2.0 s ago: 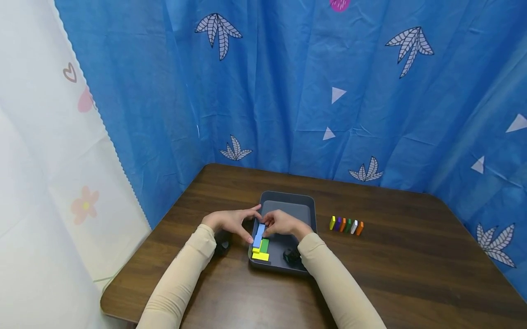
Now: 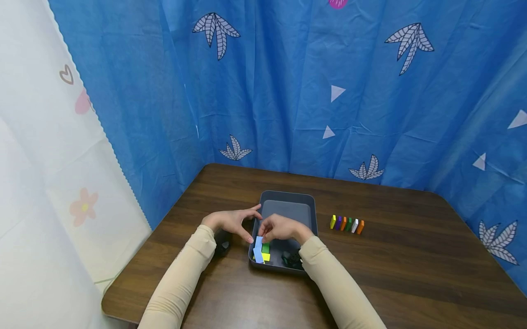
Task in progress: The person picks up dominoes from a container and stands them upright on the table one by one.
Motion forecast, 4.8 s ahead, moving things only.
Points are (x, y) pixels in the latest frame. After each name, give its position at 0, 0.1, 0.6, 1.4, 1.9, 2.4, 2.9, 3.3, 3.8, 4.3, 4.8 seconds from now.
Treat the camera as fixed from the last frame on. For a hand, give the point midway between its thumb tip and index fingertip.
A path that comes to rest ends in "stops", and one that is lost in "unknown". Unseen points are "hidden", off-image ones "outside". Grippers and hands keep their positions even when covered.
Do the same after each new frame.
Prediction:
light blue domino: (259, 242) (259, 242) (258, 242) (265, 228) (300, 214) (329, 222) (334, 234) stops
right hand: (259, 242) (259, 241) (256, 242) (266, 229) (301, 214) (331, 222) (336, 232) (336, 234) (336, 233) (326, 221) (275, 231)

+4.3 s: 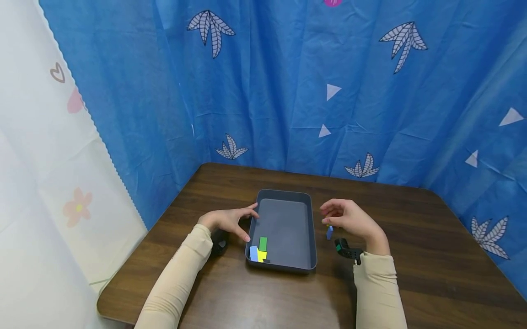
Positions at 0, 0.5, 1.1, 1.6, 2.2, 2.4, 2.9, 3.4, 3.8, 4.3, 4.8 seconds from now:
green domino: (263, 244) (263, 244) (263, 244) (264, 245) (264, 245) (264, 244) (264, 243) (263, 243) (271, 239) (283, 225) (311, 214)
right hand: (322, 219) (272, 230) (262, 242) (263, 245) (264, 245) (264, 245) (264, 241) (264, 242) (270, 237) (286, 224) (312, 212)

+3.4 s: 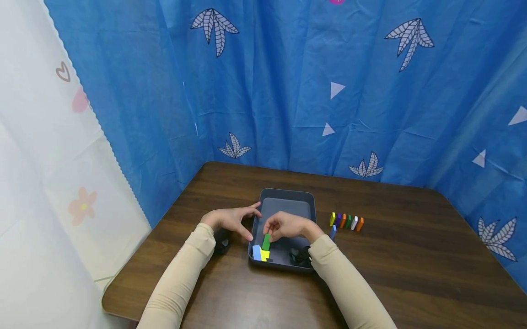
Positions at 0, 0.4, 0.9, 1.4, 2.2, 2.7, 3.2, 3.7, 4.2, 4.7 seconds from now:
green domino: (266, 242) (273, 238) (286, 224) (314, 214) (343, 220) (344, 225) (341, 229) stops
right hand: (266, 240) (273, 236) (288, 224) (315, 212) (345, 218) (345, 224) (343, 228) (342, 231) stops

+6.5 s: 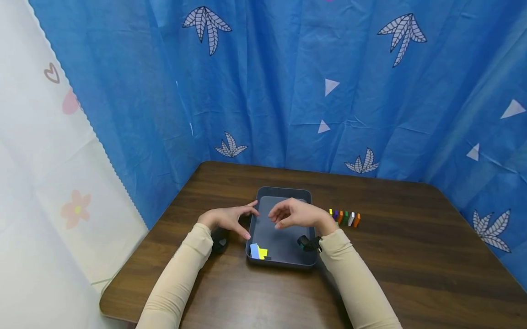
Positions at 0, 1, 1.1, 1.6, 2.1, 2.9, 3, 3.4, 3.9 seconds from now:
light blue domino: (254, 251) (254, 251) (255, 252) (256, 252) (257, 252) (284, 259) stops
right hand: (271, 225) (253, 252) (253, 252) (254, 254) (254, 251) (263, 251) (261, 252) (260, 258) (263, 258)

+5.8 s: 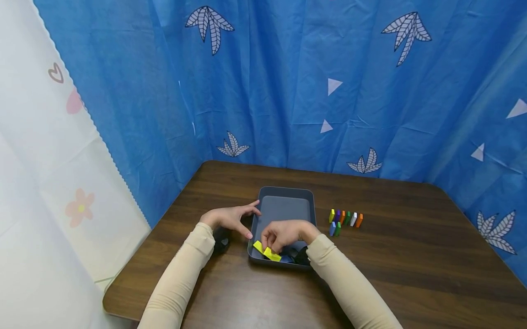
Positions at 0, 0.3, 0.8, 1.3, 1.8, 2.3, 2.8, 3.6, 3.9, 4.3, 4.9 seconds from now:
yellow domino: (273, 255) (274, 256) (276, 258) (274, 255) (276, 242) (300, 223) (321, 217) (346, 218) (349, 220) (349, 223) (347, 227)
right hand: (269, 256) (270, 257) (270, 261) (267, 259) (270, 243) (297, 223) (322, 216) (348, 217) (351, 219) (351, 222) (349, 227)

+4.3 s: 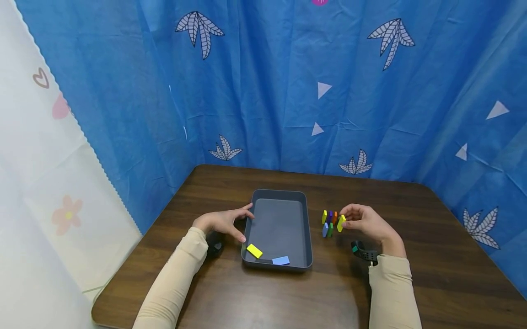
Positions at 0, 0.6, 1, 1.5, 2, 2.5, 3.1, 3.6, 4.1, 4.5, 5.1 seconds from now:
right hand: (343, 222) (341, 228) (338, 230) (337, 230) (337, 231) (337, 231) (343, 227) (329, 216) (305, 223) (291, 237) (288, 251)

